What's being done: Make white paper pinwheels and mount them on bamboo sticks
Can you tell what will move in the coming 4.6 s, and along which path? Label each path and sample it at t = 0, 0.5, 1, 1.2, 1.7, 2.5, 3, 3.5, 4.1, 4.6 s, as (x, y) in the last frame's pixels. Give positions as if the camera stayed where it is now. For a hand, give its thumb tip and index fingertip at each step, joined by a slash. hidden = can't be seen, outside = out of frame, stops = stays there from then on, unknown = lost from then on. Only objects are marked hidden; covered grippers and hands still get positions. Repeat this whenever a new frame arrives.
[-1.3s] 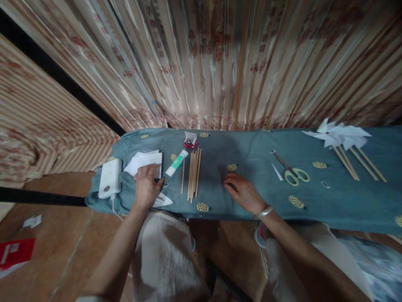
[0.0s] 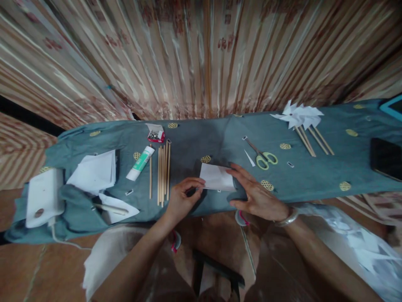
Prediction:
white paper sheet: (217, 177) (212, 183) (209, 182) (209, 181) (208, 181) (212, 177) (215, 178) (213, 182) (210, 180) (216, 172)
left hand: (203, 189)/(204, 190) (208, 201)/(209, 194) (205, 196)/(204, 192) (203, 194)/(203, 195) (202, 192)/(201, 196) (216, 203)/(217, 184) (216, 205)/(216, 185) (200, 217)/(205, 198) (197, 204)/(197, 191) (202, 179)/(185, 161)
right hand: (233, 199)/(225, 172) (223, 187)/(222, 187) (216, 174)/(214, 178) (216, 175)/(214, 177) (215, 176)/(214, 176) (214, 174)/(214, 176) (216, 177)/(219, 164) (232, 177)/(232, 164) (213, 183)/(215, 170) (223, 173)/(226, 173)

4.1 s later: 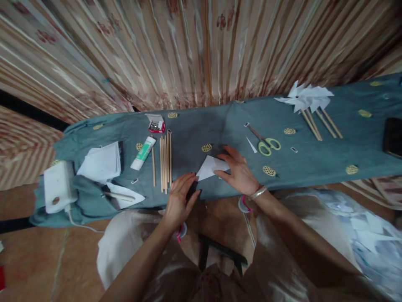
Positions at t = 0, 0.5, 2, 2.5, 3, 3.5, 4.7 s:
white paper sheet: (210, 167) (215, 158) (210, 163) (212, 162) (213, 164) (212, 164) (214, 167)
green-handled scissors: (263, 142) (263, 142) (251, 151) (234, 176) stops
left hand: (198, 190)/(198, 178) (202, 166)/(185, 149) (209, 157)/(206, 146) (214, 157)/(201, 139) (215, 159)/(204, 140) (213, 157)/(200, 140) (218, 162)/(206, 144)
right hand: (214, 170)/(216, 158) (222, 159)/(226, 160) (254, 156)/(251, 153) (234, 183)/(223, 178) (234, 182)/(224, 179) (234, 182)/(223, 178) (232, 185)/(224, 179)

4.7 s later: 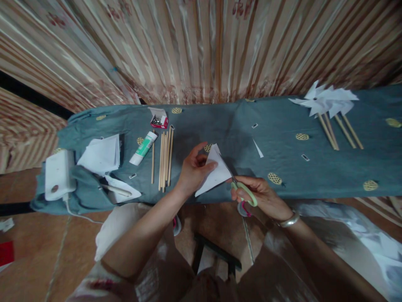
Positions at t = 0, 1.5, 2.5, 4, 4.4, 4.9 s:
white paper sheet: (215, 169) (222, 180) (223, 172) (210, 165) (206, 162) (200, 165)
green-handled scissors: (237, 184) (241, 186) (262, 173) (292, 143) (292, 146) (292, 146)
left hand: (219, 165)/(209, 144) (229, 174)/(219, 152) (228, 165)/(220, 152) (207, 153)/(203, 147) (206, 147)/(206, 147) (187, 140)/(192, 141)
right hand: (233, 191)/(225, 183) (237, 190)/(231, 191) (251, 180)/(249, 178) (281, 144)/(281, 140) (210, 165)/(215, 167) (192, 186)/(197, 186)

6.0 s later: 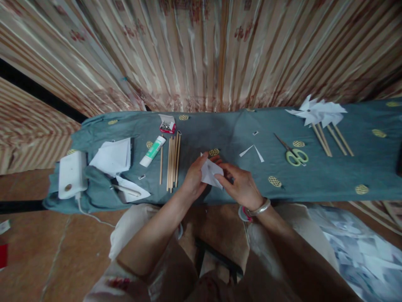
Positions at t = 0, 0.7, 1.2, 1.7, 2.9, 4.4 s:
white paper sheet: (212, 173) (222, 178) (221, 180) (220, 180) (217, 173) (217, 171)
left hand: (209, 152)/(212, 154) (221, 197)/(223, 188) (214, 193)/(221, 190) (216, 195)/(221, 192) (209, 180)/(210, 172) (225, 202)/(221, 179)
right hand: (216, 175)/(214, 169) (235, 176)/(228, 174) (232, 190)/(226, 186) (230, 191)/(220, 187) (223, 170)/(224, 173) (221, 168)/(224, 172)

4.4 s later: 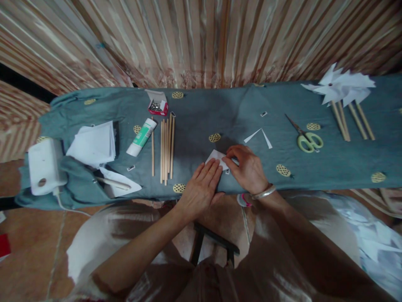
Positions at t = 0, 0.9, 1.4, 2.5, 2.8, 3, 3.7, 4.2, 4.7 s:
white paper sheet: (217, 159) (220, 160) (218, 163) (217, 159) (220, 158) (221, 155) (202, 131) (205, 100) (219, 125)
green-handled scissors: (304, 136) (304, 136) (304, 136) (304, 136) (304, 136) (304, 136) (304, 136) (299, 133) (259, 128)
left hand: (225, 194)/(222, 168) (225, 194)/(223, 168) (200, 197)/(204, 177) (210, 157)/(210, 150) (219, 158)/(211, 169) (218, 158)/(210, 167) (207, 144)/(205, 145) (215, 122)/(207, 120) (227, 140)/(218, 142)
right hand: (222, 156)/(225, 161) (224, 165)/(228, 149) (239, 161)/(240, 146) (232, 163)/(232, 163) (237, 157)/(236, 157) (255, 146)/(253, 140) (298, 142)/(302, 141) (295, 140)/(288, 133) (233, 136)/(244, 131)

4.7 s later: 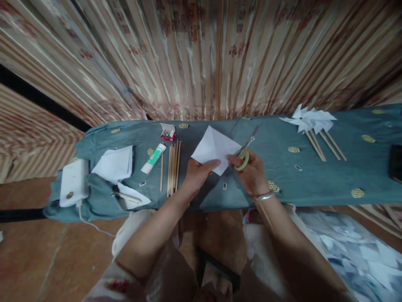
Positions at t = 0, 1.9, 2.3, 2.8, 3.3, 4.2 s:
white paper sheet: (215, 149) (202, 142) stops
green-handled scissors: (244, 152) (217, 183) stops
left hand: (222, 161)/(215, 162) (203, 146)/(200, 148) (204, 147)/(199, 149) (204, 146)/(199, 148) (203, 148)/(199, 150) (205, 152)/(200, 158)
right hand: (226, 157)/(234, 154) (208, 192)/(206, 187) stops

